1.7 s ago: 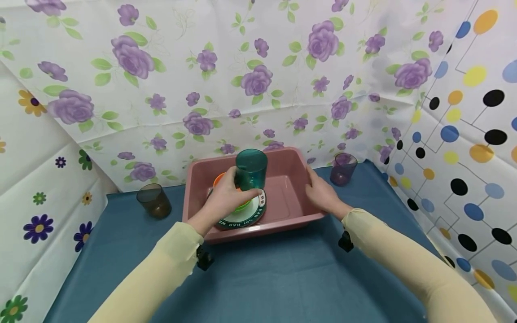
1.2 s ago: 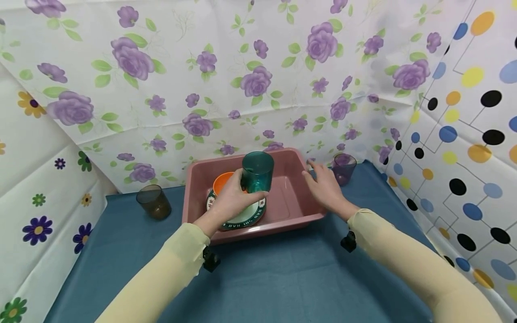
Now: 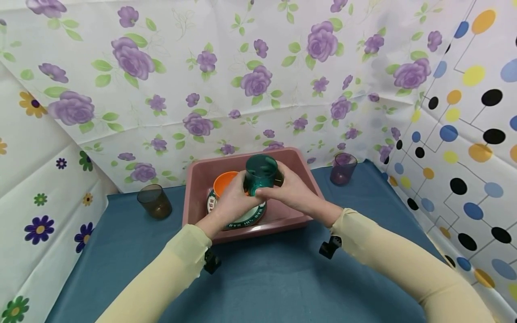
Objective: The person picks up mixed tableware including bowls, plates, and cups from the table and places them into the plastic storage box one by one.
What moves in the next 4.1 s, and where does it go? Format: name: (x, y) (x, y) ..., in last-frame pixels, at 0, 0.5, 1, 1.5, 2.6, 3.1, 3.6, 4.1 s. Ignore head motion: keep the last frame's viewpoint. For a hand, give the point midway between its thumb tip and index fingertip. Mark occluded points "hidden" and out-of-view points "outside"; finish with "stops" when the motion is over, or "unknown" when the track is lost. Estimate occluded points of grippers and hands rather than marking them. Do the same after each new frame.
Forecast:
teal translucent cup: (262, 175) (264, 177) (281, 173) (288, 167) (272, 163) (269, 169) stops
left hand: (259, 184) (257, 185) (197, 183) (194, 188) stops
right hand: (257, 174) (258, 176) (276, 171) (281, 162) (268, 162) (267, 170) (266, 173) (266, 177)

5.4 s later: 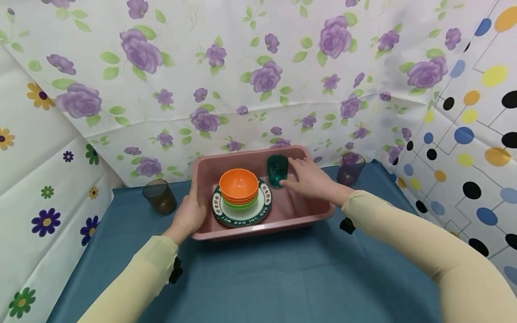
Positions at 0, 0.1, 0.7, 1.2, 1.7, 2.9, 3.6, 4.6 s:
pinkish-purple translucent cup: (351, 169) (351, 169) (351, 169) (351, 169) (351, 169) (351, 168) (351, 168) (360, 162)
right hand: (282, 170) (283, 175) (307, 185) (342, 173) (363, 167) (345, 167) (344, 171) (352, 165)

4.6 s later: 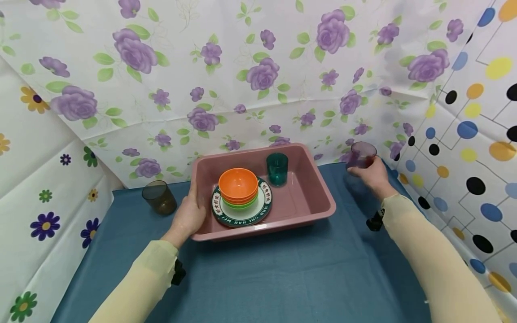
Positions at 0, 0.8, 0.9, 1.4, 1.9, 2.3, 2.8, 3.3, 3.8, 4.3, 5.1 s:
pinkish-purple translucent cup: (360, 159) (342, 152) (336, 153) (302, 163) (275, 174) (268, 180) (267, 181) (263, 184) (262, 186) (259, 188) (275, 187)
left hand: (199, 186) (199, 186) (199, 186) (200, 186) (198, 188) (197, 184) (236, 176) (260, 178) (262, 181) (262, 183) (275, 180)
right hand: (353, 162) (331, 157) (327, 158) (294, 169) (270, 181) (266, 185) (264, 187) (259, 191) (260, 191) (301, 168) (314, 177)

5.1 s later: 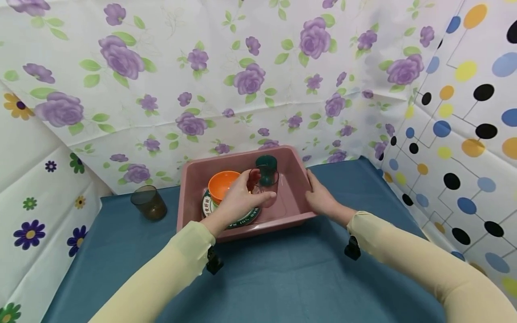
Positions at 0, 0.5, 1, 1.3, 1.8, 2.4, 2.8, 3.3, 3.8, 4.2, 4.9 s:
pinkish-purple translucent cup: (263, 188) (278, 182) (285, 180) stops
left hand: (263, 181) (276, 174) (284, 174) (283, 179) (282, 180) (283, 187) (284, 190) (285, 190) (283, 189) (277, 177) unknown

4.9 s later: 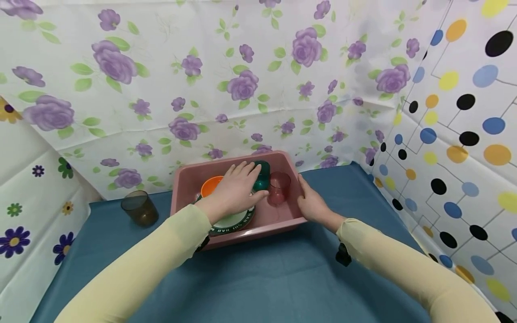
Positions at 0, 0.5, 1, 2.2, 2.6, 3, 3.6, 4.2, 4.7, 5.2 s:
brown translucent cup: (140, 208) (140, 208) (140, 208) (140, 208) (140, 208) (138, 207) (139, 207) (139, 207) (135, 205) (130, 199)

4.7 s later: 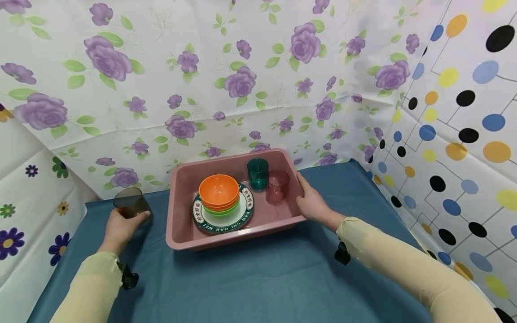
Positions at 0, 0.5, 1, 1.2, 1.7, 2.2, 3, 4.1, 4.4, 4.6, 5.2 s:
brown translucent cup: (132, 205) (126, 199) (126, 192) (134, 188) (162, 179) (193, 174) (243, 176) (249, 175) (250, 177) (251, 179) (257, 182)
left hand: (140, 208) (134, 203) (135, 195) (145, 190) (171, 182) (200, 178) (247, 184) (251, 183) (252, 184) (253, 186) (211, 176)
right hand: (294, 182) (293, 182) (294, 182) (294, 183) (293, 183) (294, 182) (292, 181) (256, 170) (250, 171) (248, 174) (253, 176)

